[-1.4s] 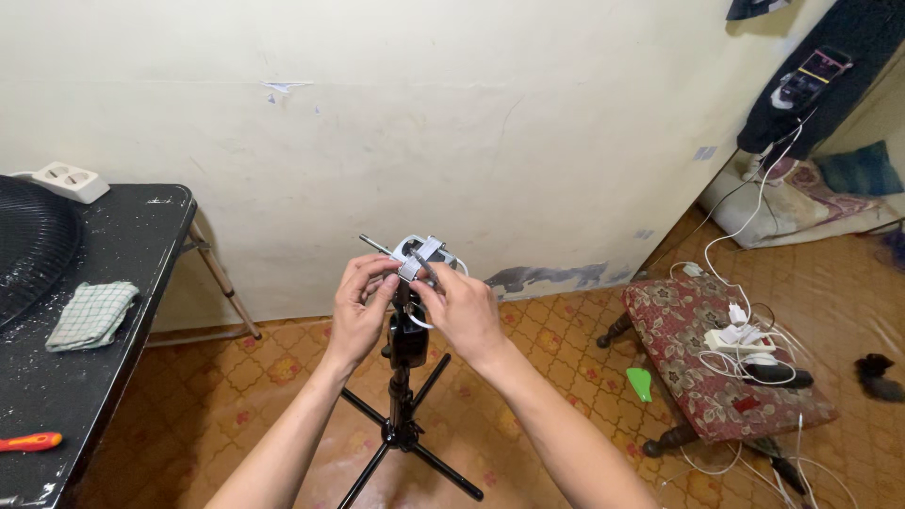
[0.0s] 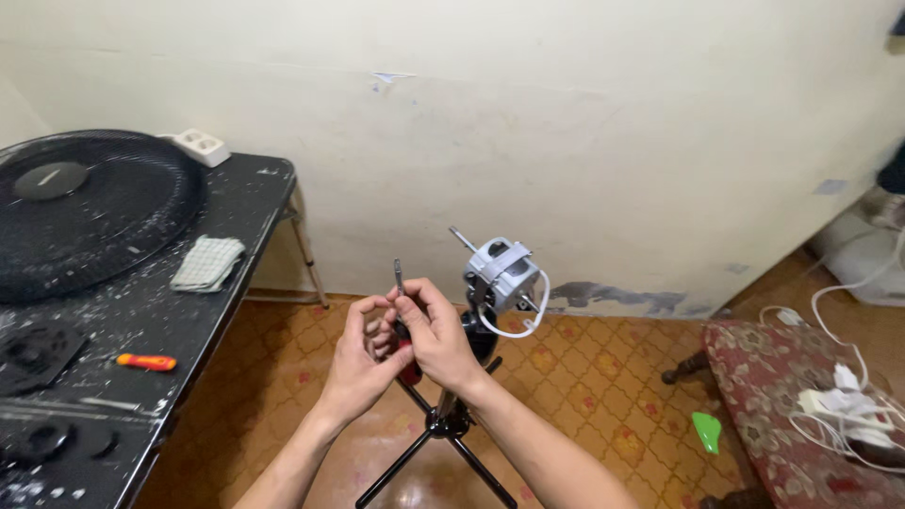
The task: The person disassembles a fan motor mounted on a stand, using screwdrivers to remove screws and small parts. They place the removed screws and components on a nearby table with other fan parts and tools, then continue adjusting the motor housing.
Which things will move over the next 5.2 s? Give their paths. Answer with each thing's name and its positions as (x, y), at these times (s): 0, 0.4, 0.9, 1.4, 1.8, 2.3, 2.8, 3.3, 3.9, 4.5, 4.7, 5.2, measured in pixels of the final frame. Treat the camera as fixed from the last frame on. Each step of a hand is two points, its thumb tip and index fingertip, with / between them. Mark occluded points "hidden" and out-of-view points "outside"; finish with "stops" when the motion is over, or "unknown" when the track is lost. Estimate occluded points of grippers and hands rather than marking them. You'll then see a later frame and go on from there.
large red and black screwdriver: (404, 332) (248, 315) (151, 325) (149, 336) (148, 324) stops
silver fan motor: (502, 273) (502, 273) (495, 281) (506, 283) (502, 272) (510, 266) (512, 256) (509, 254) (509, 256) (507, 259) (519, 262) (519, 262)
silver bolt: hidden hidden hidden hidden hidden hidden hidden hidden hidden (521, 281) (497, 307) (473, 324)
left hand: (415, 348)/(392, 302) (263, 311)/(253, 295) (155, 322)/(99, 323) (142, 326)/(134, 327) (219, 259)/(215, 261) (482, 276)/(486, 253) (503, 289)/(493, 259) (500, 285)/(489, 257) (491, 281)/(486, 258) (445, 266)/(456, 263) (440, 267)/(454, 268) (463, 274)/(480, 266)
right hand: (398, 300)/(390, 297) (324, 310)/(324, 268) (482, 319)/(484, 301) (519, 327)/(526, 309) (506, 308)/(517, 290) (495, 288)/(507, 276) (515, 281)/(524, 265) (513, 282)/(522, 265) (523, 284)/(531, 271) (528, 285)/(530, 277) (512, 313)/(517, 298) (476, 316)/(476, 297)

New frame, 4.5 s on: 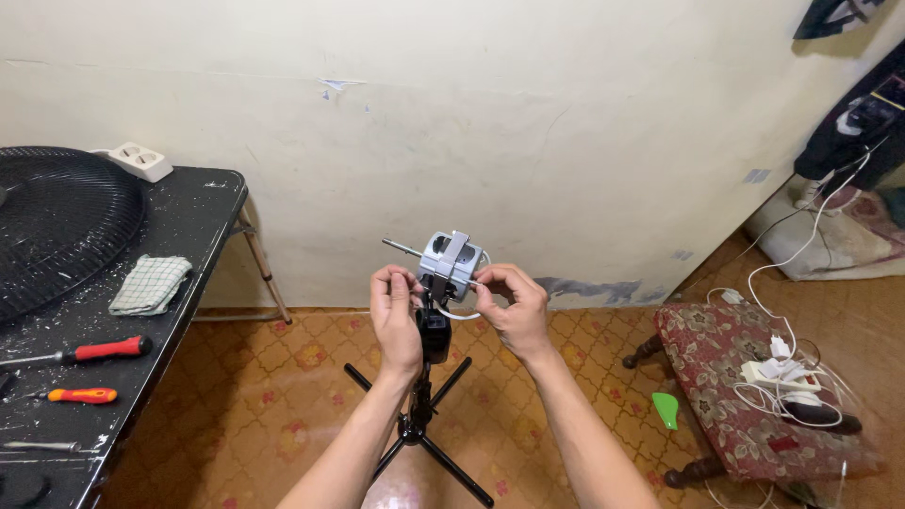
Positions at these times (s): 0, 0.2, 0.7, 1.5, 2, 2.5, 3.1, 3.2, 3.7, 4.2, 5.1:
silver bolt: (472, 283) (447, 309) (427, 327) (421, 341) (425, 338) (418, 325) (420, 319) (416, 319) (423, 322) stops
left hand: (398, 273)/(409, 270) (391, 275)/(404, 275) (414, 280)/(430, 271) (381, 279)/(457, 265) (379, 274)/(463, 265) (368, 262)/(456, 244) (362, 258)/(458, 238) (360, 258)/(454, 238) (370, 258)/(460, 242) unknown
right hand: (479, 286)/(480, 278) (462, 314)/(465, 299) (426, 320)/(424, 301) (440, 354)/(434, 337) (433, 357)/(424, 322) (449, 330)/(454, 300) (491, 328)/(460, 306) (497, 322)/(471, 304) (514, 324)/(483, 302) (526, 326)/(494, 301) (520, 326)/(490, 299)

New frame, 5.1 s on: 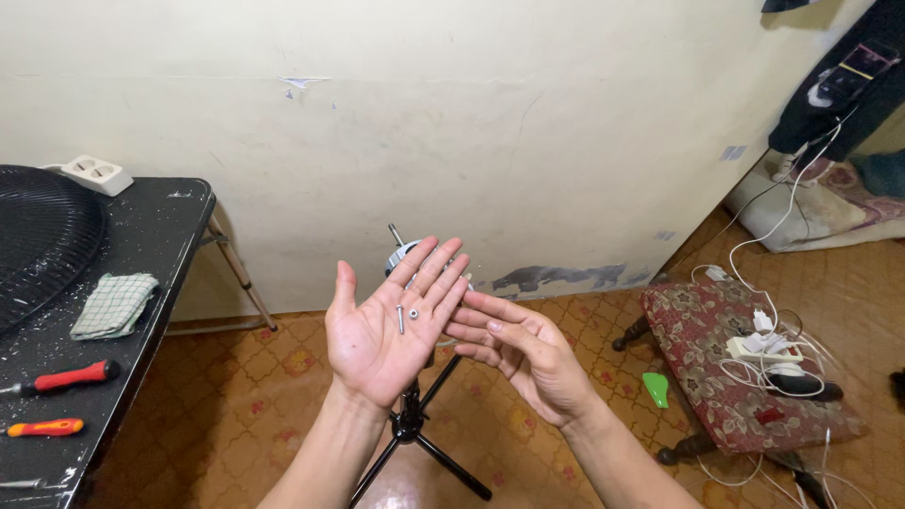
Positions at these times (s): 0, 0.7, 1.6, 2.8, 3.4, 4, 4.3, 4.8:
silver bolt: (400, 320) (385, 332) (248, 381) outside outside outside outside outside
small silver nut: (413, 314) (397, 326) (258, 372) outside hidden hidden hidden hidden
left hand: (339, 258)/(434, 238) (325, 270)/(419, 250) (186, 331)/(270, 292) outside/(17, 437) outside outside outside outside
right hand: (495, 322)/(465, 296) (392, 353)/(385, 313) (260, 397)/(245, 361) outside/(32, 489) outside outside outside outside

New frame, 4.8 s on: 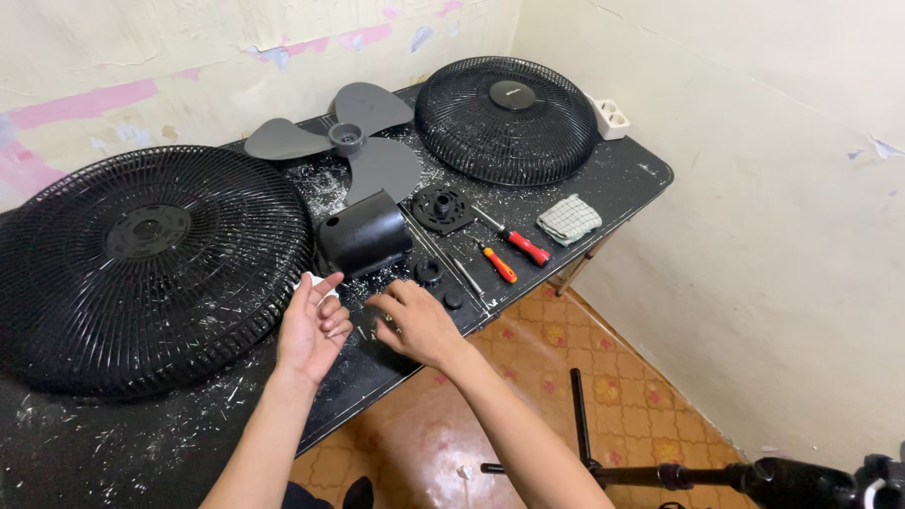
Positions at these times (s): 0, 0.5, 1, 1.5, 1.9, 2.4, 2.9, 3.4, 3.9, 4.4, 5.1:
silver fan motor: (885, 484) (885, 484) (885, 484) (885, 484) (885, 484) (885, 484) (885, 484) (885, 484) (885, 484) (885, 484) (863, 462)
left hand: (306, 274)/(343, 276) (333, 269)/(387, 261) (372, 339)/(365, 292) (368, 340)/(362, 292) (363, 331)/(362, 285) (364, 329)/(361, 284) (365, 331)/(361, 285) (365, 328)/(355, 286) (428, 321)/(432, 305) (593, 402)/(647, 408) outside/(850, 388)
right hand: (377, 325)/(371, 302) (378, 328)/(374, 312) (388, 329)/(388, 317) (373, 321)/(378, 314) (368, 314)/(368, 311) (371, 315)/(373, 313) (373, 315)/(374, 312) (405, 305)/(399, 300) (608, 369)/(590, 347) outside/(787, 506) outside

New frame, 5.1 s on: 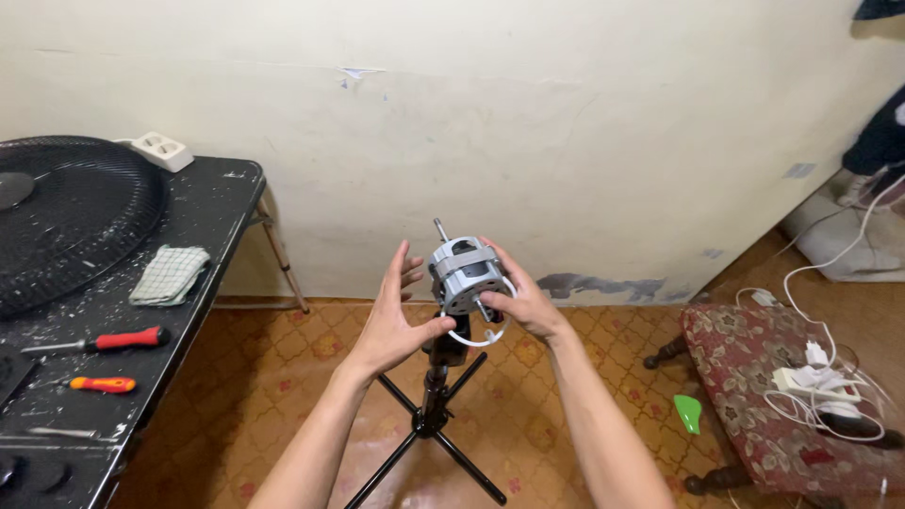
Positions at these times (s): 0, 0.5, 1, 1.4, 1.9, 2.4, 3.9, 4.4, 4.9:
small orange and red screwdriver: (96, 385) (96, 385) (96, 385) (96, 385) (143, 354) (337, 292) (498, 338) (477, 364) (497, 345)
silver fan motor: (467, 271) (448, 264) (458, 268) (464, 268) (468, 261) (462, 269) (464, 272) (457, 267) (473, 266)
left hand: (450, 330)/(402, 245) (468, 336)/(458, 307) (333, 332)/(334, 303) (115, 401)/(142, 363) (131, 380)/(157, 344) (331, 318)/(361, 293) (466, 294)/(485, 233) (439, 295)/(437, 245) (469, 320)/(441, 269)
right hand: (479, 297)/(481, 237) (454, 289)/(476, 236) (469, 294)/(480, 233) (479, 291)/(481, 243) (481, 286)/(482, 240) (491, 302)/(507, 242) (504, 356)/(486, 341) (487, 378)/(471, 375) (508, 356)/(498, 356)

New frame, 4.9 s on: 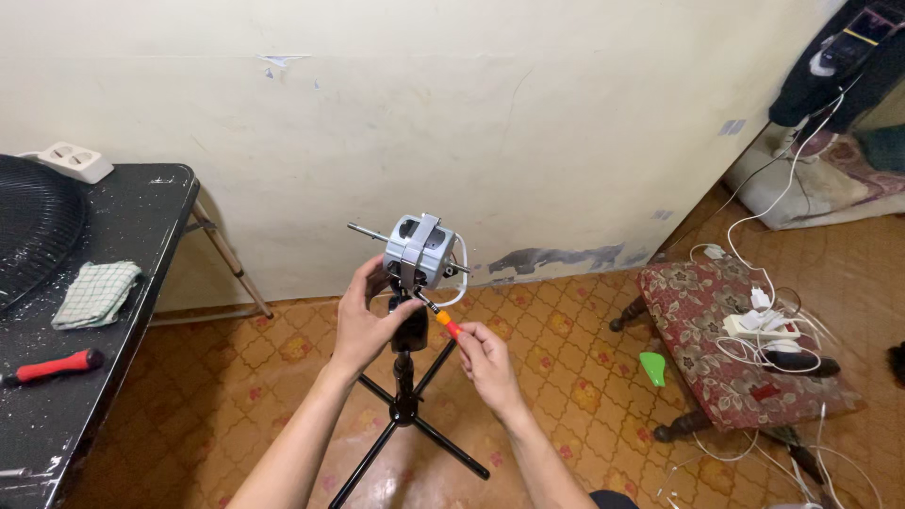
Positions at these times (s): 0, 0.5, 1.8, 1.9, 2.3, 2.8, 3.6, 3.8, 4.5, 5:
small orange and red screwdriver: (450, 325) (455, 309) (459, 305) (461, 303) (458, 301) (451, 304) (454, 298) (457, 298) (467, 287) (468, 291)
left hand: (418, 303)/(384, 255) (401, 292)/(382, 280) (381, 280)/(398, 281) (381, 280)/(399, 281) (378, 276)/(397, 278) (376, 282)/(397, 280) (376, 281)/(403, 279) (379, 285)/(405, 283) stops
right hand: (463, 335)/(453, 337) (461, 309)/(458, 315) (466, 306)/(462, 312) (468, 304)/(465, 312) (469, 298)/(460, 311) (453, 305)/(454, 316) (458, 301)/(459, 289) (459, 305)/(465, 296) (464, 294)/(472, 280) (467, 295)/(477, 285)

